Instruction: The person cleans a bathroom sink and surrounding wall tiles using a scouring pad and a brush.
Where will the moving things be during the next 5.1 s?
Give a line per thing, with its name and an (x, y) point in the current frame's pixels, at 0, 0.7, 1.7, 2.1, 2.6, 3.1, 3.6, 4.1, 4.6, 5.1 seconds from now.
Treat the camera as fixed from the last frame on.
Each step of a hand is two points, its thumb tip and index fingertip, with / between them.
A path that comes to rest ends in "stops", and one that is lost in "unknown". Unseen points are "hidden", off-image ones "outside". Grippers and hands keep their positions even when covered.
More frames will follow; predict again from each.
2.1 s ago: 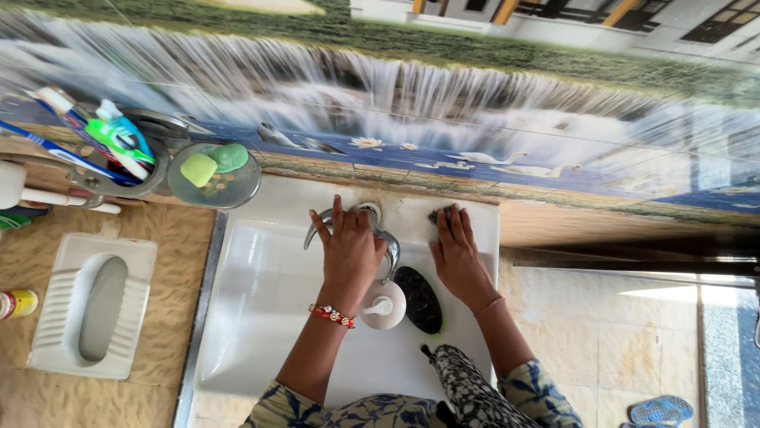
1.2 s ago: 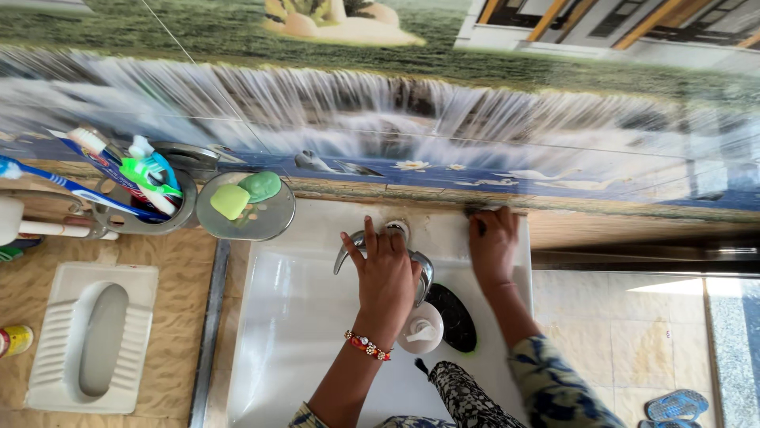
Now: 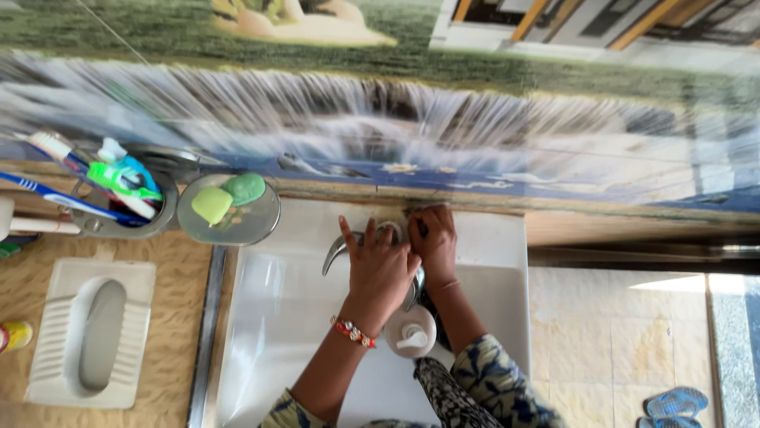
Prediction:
dark steel wool scouring pad: (420, 214) (412, 214) (419, 226) (413, 229) (406, 233) (393, 225) (406, 235) (381, 242) (339, 232) (380, 235)
left hand: (415, 253)/(402, 255) (414, 254)/(400, 256) (424, 258)/(405, 239) (420, 261)/(401, 237) (400, 252)/(391, 241) (408, 267)/(370, 236) (391, 241)/(380, 237) (367, 251)/(349, 254) (339, 239)/(327, 238) (374, 234)/(359, 240)
right hand: (424, 217)/(424, 213) (411, 227)/(408, 220) (422, 240)/(414, 229) (418, 242)/(412, 232) (429, 256)/(414, 236) (412, 239)/(391, 221) (432, 249)/(418, 233) (427, 267)/(397, 242) (382, 253)/(347, 238) (434, 251)/(386, 235)

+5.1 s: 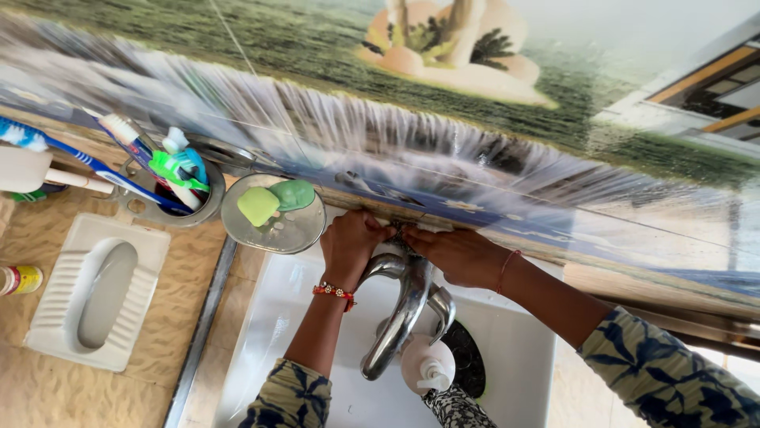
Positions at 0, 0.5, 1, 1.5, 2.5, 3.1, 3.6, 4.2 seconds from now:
dark steel wool scouring pad: (400, 232) (406, 233) (414, 231) (433, 239) (432, 227) (436, 237) (437, 241) (423, 213)
left hand: (394, 231)/(378, 234) (386, 227)/(367, 230) (384, 234)/(372, 230) (401, 228)/(381, 233) (383, 217)/(389, 223) (379, 212)/(387, 219) (393, 213)/(365, 222) (388, 203)/(379, 223)
right hand: (452, 257)/(406, 233) (460, 254)/(413, 229) (467, 250)/(416, 225) (476, 267)/(434, 227) (482, 260)/(436, 225) (468, 282)/(434, 236) (450, 279)/(436, 238) (433, 238)/(417, 209)

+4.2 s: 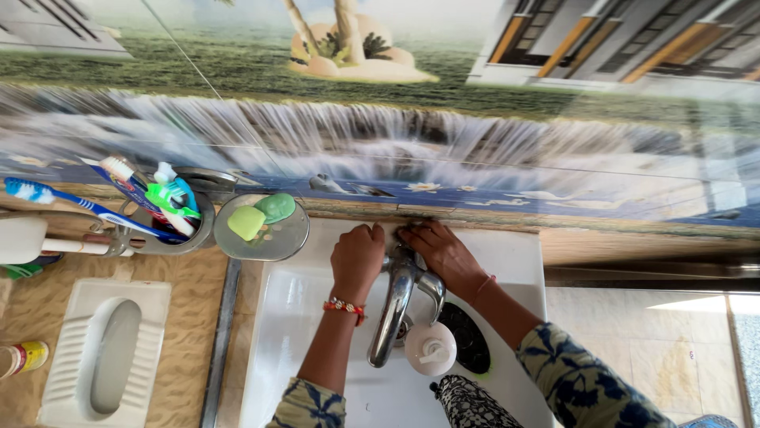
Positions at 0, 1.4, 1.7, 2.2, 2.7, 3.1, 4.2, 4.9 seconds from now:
dark steel wool scouring pad: (411, 231) (418, 228) (430, 239) (426, 231) (453, 249) (460, 235) (442, 246) (451, 242)
left hand: (378, 227)/(372, 248) (375, 228)/(371, 256) (378, 230)/(374, 257) (378, 229)/(375, 257) (379, 227)/(376, 251) (466, 264)/(441, 224) (434, 248)/(435, 230) (443, 251)/(447, 233)
right hand: (425, 253)/(405, 227) (437, 259)/(417, 228) (450, 263)/(427, 235) (439, 251)/(423, 234) (451, 247)/(459, 242) (480, 228)/(458, 219) (455, 252)/(459, 234) (458, 253)/(472, 239)

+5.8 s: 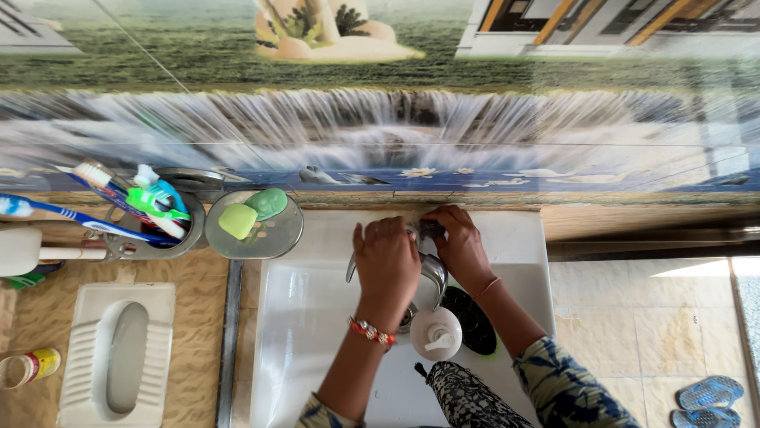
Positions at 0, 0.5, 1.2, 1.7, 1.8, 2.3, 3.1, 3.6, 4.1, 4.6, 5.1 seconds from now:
dark steel wool scouring pad: (432, 227) (433, 239) (423, 232) (409, 228) (408, 230) (420, 242) (434, 251) (426, 241) (430, 234) (452, 262) (452, 225)
left hand: (411, 234)/(403, 224) (387, 232)/(373, 254) (385, 235)/(374, 253) (387, 233)/(378, 250) (386, 233)/(376, 250) (385, 233)/(376, 254) (385, 234)/(377, 256) (384, 234)/(375, 257) (385, 234)/(377, 254) (366, 257)/(355, 233) (369, 224)/(361, 213)
right hand: (437, 235)/(428, 217) (445, 245)/(426, 233) (441, 243)/(421, 230) (428, 239)/(407, 224) (428, 239)/(408, 226) (429, 251)/(414, 243) (428, 251)/(434, 242) (418, 243)/(434, 242) (423, 237)/(438, 239) (455, 257)/(454, 242) (424, 225)/(438, 221)

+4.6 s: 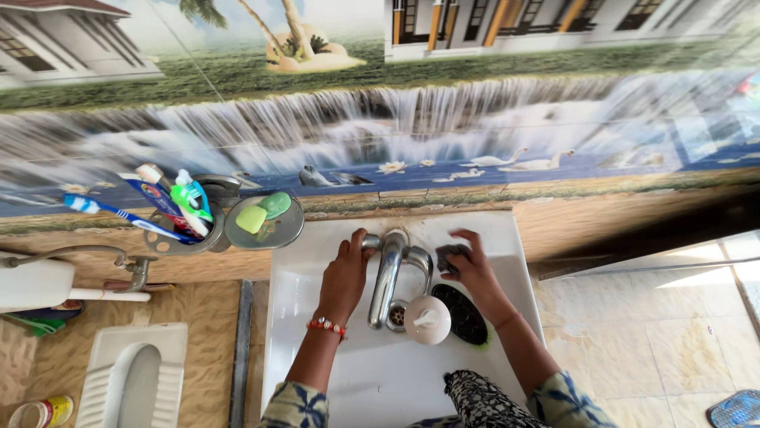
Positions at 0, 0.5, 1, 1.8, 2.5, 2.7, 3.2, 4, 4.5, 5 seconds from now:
dark steel wool scouring pad: (451, 257) (450, 224) (448, 227) (432, 229) (419, 231) (442, 243) (442, 257) (412, 286) (444, 270) (447, 266)
left hand: (373, 251)/(363, 231) (376, 227)/(370, 218) (385, 220)/(372, 214) (381, 237)/(375, 237) (387, 240)/(382, 234) (387, 239)/(383, 231) (369, 271)/(364, 266) (397, 294)/(395, 310) (367, 285)/(389, 295) (396, 266)/(406, 267)
right hand: (453, 251)/(452, 239) (424, 224)/(438, 222) (424, 224)/(441, 229) (402, 217)/(416, 233) (413, 213)/(414, 224) (437, 222)/(433, 230) (439, 266)/(438, 247) (423, 285)/(412, 270) (431, 243)/(430, 262) (432, 252)/(445, 258)

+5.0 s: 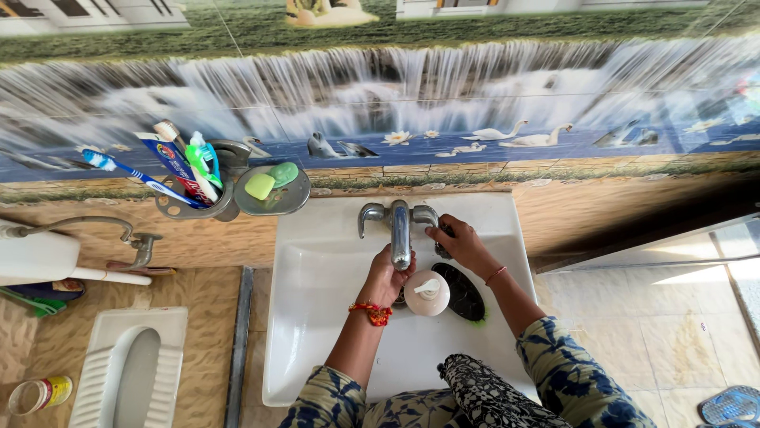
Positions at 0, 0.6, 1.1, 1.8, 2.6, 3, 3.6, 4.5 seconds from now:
dark steel wool scouring pad: (444, 244) (464, 219) (452, 224) (455, 221) (460, 223) (449, 227) (482, 246) hidden
left hand: (394, 245)/(404, 247) (349, 237)/(350, 238) (376, 246)/(377, 222) (387, 239)/(387, 231) (377, 264)/(355, 230) (367, 308)/(349, 286) (338, 304)/(334, 283) (334, 248)/(336, 215)
right hand: (430, 230)/(442, 237) (463, 221)/(467, 211) (454, 238)/(445, 212) (402, 240)/(394, 219) (453, 234)/(454, 212) (450, 232)/(448, 218) (475, 249)/(480, 237) (336, 249)/(339, 235)

